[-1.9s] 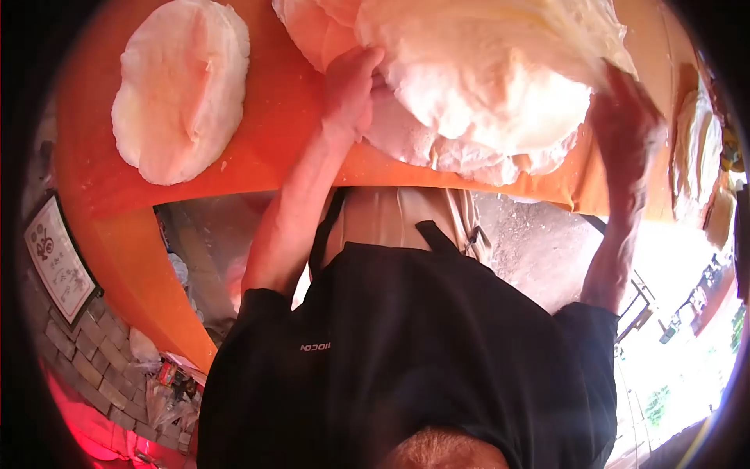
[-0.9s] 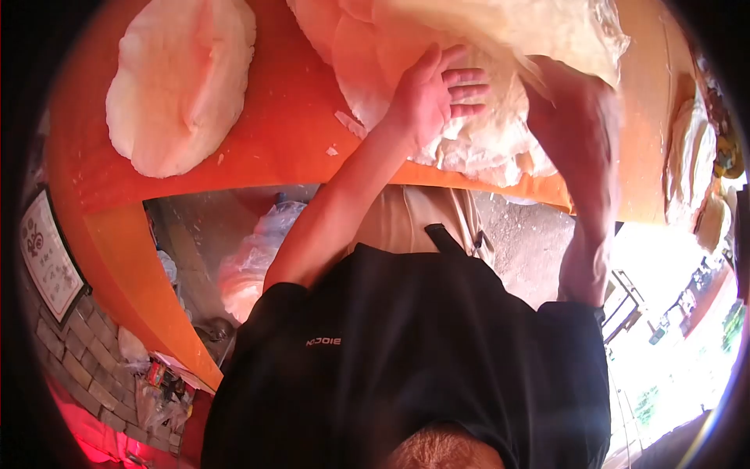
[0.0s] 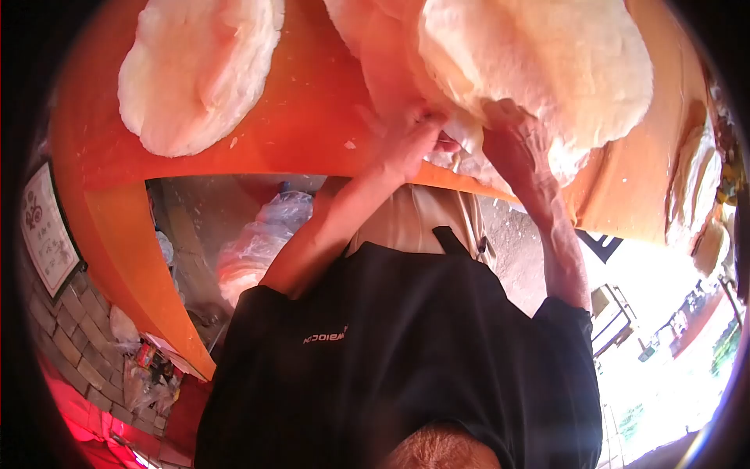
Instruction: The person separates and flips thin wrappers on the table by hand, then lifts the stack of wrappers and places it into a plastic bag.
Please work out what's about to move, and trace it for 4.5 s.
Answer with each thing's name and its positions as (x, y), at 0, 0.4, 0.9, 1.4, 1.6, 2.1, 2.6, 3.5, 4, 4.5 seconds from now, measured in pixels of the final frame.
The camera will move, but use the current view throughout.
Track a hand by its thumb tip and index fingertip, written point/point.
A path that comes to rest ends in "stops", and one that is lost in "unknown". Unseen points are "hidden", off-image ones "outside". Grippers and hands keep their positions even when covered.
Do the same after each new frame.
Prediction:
bunch of thin round wrappers: (533, 61) (506, 36) (518, 64) (448, 58) (460, 54) (190, 57) (195, 62) stops
left hand: (451, 114)/(454, 117) (460, 123)/(467, 115) (447, 68)/(459, 73) (359, 88)/(352, 79) (358, 84)/(339, 68) (106, 133)/(111, 121) (122, 147)/(112, 148) outside (403, 33)/(402, 37) (413, 33)/(417, 34)
right hand: (493, 120)/(485, 103) (441, 104)/(453, 88) (561, 44)/(541, 17) (554, 54)/(550, 42) (577, 38)/(574, 26) outside (461, 48)/(478, 7) (517, 55)/(528, 15) outside outside

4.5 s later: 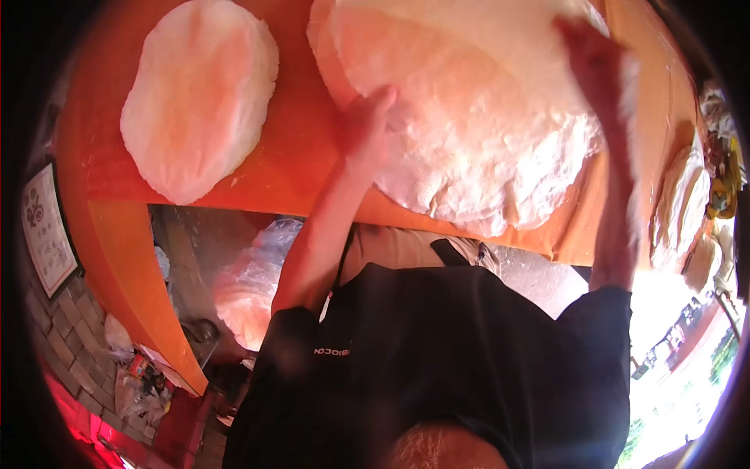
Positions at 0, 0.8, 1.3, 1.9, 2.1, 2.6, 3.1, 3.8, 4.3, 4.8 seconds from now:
bunch of thin round wrappers: (480, 29) (461, 67) (454, 104) (466, 56) (455, 96) (461, 101) (524, 35) (514, 37) (519, 23) (474, 73)
left hand: (393, 91)/(397, 91) (335, 123)/(361, 109) (346, 131)/(382, 127) (357, 152)/(350, 141) (372, 169)/(380, 164) (385, 157)/(420, 151) (422, 114)/(419, 104) (471, 94)/(472, 98) (458, 94)/(463, 96) (396, 132)/(397, 134)
right hand: (563, 31)/(564, 32) (440, 139)/(443, 141) (398, 168)/(385, 149) (493, 112)/(486, 107) (479, 170)/(470, 165) (491, 176)/(483, 167) (604, 58)/(592, 39) (543, 71)/(544, 75) (555, 61)/(555, 66) (502, 138)/(494, 124)

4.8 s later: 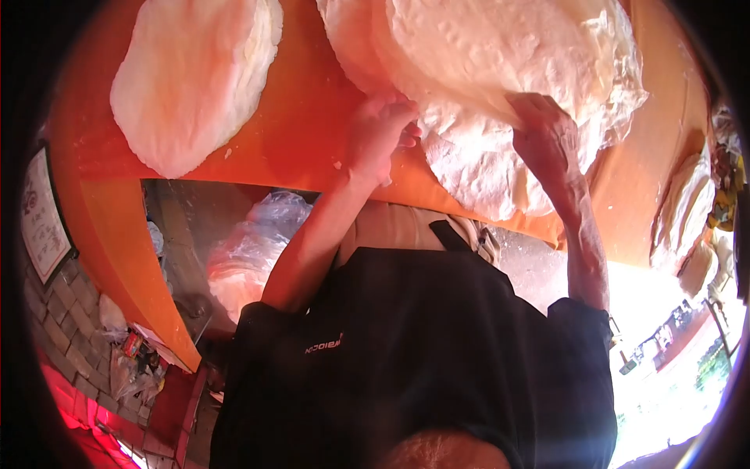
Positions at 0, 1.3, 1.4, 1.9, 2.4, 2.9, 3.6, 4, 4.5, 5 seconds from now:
bunch of thin round wrappers: (498, 49) (522, 97) (515, 112) (656, 97) (548, 12) (652, 76) hidden hidden (617, 8) (483, 22)
left hand: (410, 104)/(409, 106) (459, 170)/(456, 178) (460, 169)/(468, 179) (480, 130)/(484, 127) (439, 46)/(439, 45) outside outside (473, 15)/(494, 17) (418, 86)/(431, 65) (397, 65)/(401, 60)
right hand: (522, 120)/(516, 104) (532, 182)/(528, 159) (512, 204)/(517, 175) (714, 137)/(722, 155) (554, 50)/(564, 54) unknown

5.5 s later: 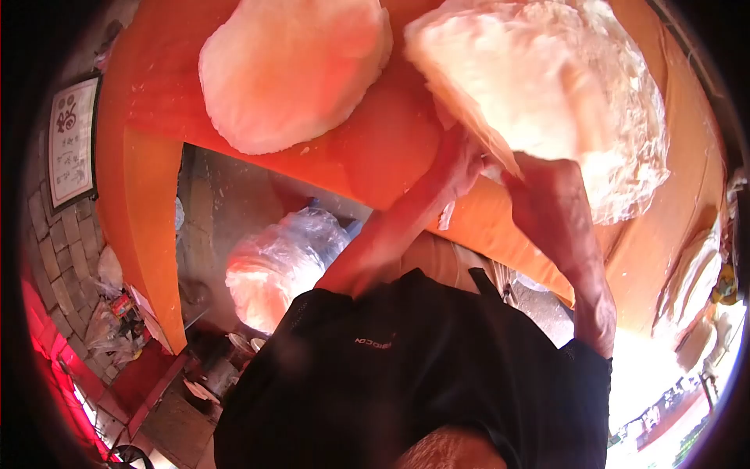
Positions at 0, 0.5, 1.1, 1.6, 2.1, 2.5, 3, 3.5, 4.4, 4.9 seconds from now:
bunch of thin round wrappers: (510, 82) (571, 115) (287, 66) (290, 62) (295, 59) stops
bunch of thin round wrappers: hidden hidden (562, 82) (562, 82) (583, 105) (643, 90) (562, 117) (553, 114) (530, 112) (492, 101)
left hand: (477, 117)/(499, 119) (413, 97)/(451, 92) (212, 109)/(207, 105) (204, 110)/(219, 103) (389, 177)/(391, 168) (476, 125)/(485, 133) (476, 117)/(491, 115) (487, 142)/(483, 124) (429, 122)/(439, 116) (414, 125)/(440, 127)
right hand: (515, 179)/(512, 173) (695, 127)/(685, 111) (354, 32)/(362, 28) (387, 46)/(411, 23) (542, 132)/(546, 119) (646, 117)/(644, 119) (504, 172)/(518, 158) (508, 151)/(510, 147) (648, 142)/(643, 127) (455, 169)/(464, 162)

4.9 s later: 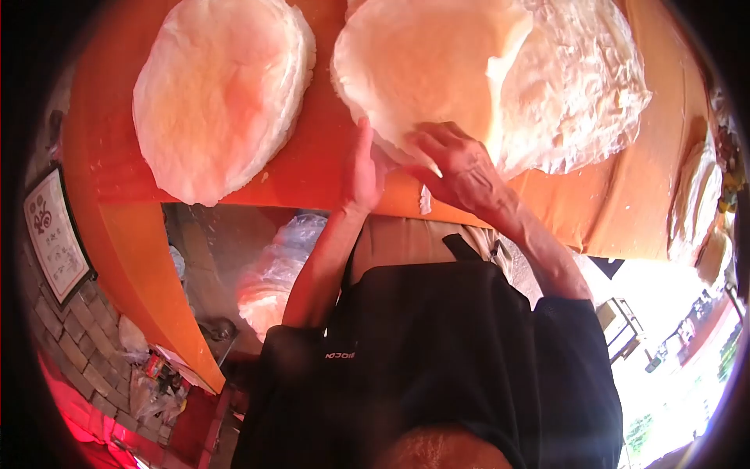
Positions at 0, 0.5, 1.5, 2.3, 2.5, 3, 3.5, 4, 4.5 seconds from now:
bunch of thin round wrappers: (431, 73) (514, 19) (575, 30) (493, 64) (494, 67) (647, 72) (527, 56) (601, 66) (562, 42)
left hand: (359, 121)/(389, 112) (382, 100)/(391, 100) (399, 99)/(397, 95) (472, 119)/(468, 112) (478, 118)/(476, 112) (459, 97)/(462, 114) (453, 92)/(470, 107) (447, 95)/(459, 100) (488, 98)/(489, 98)
right hand: (416, 156)/(423, 145) (540, 60)/(529, 55) (562, 53)/(554, 43) (502, 114)/(502, 91) (496, 127)/(504, 94) (664, 76)/(656, 72) (518, 111)/(522, 108) (634, 74)/(629, 68) (587, 57)/(591, 55)

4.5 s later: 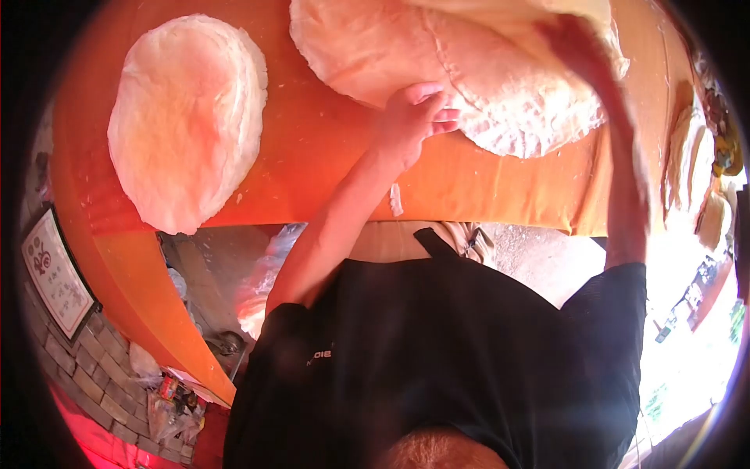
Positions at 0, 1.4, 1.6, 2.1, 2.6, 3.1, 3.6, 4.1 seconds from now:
bunch of thin round wrappers: (521, 18) (606, 33) (554, 25) (565, 36) (557, 25) (629, 1) (438, 12) (415, 6)
left hand: (441, 90)/(445, 89) (384, 105)/(387, 102) (465, 98)/(468, 97) (517, 68)/(518, 72) (520, 57)/(527, 58) (400, 101)/(402, 97) (357, 96)/(352, 95) (367, 97)/(366, 87)
right hand: (550, 30)/(555, 27) (600, 40)/(600, 21) (585, 24)/(597, 28) (568, 75)/(566, 72) (536, 67)/(540, 55) (626, 38)/(621, 26) (495, 53)/(487, 49) (437, 43)/(447, 38)

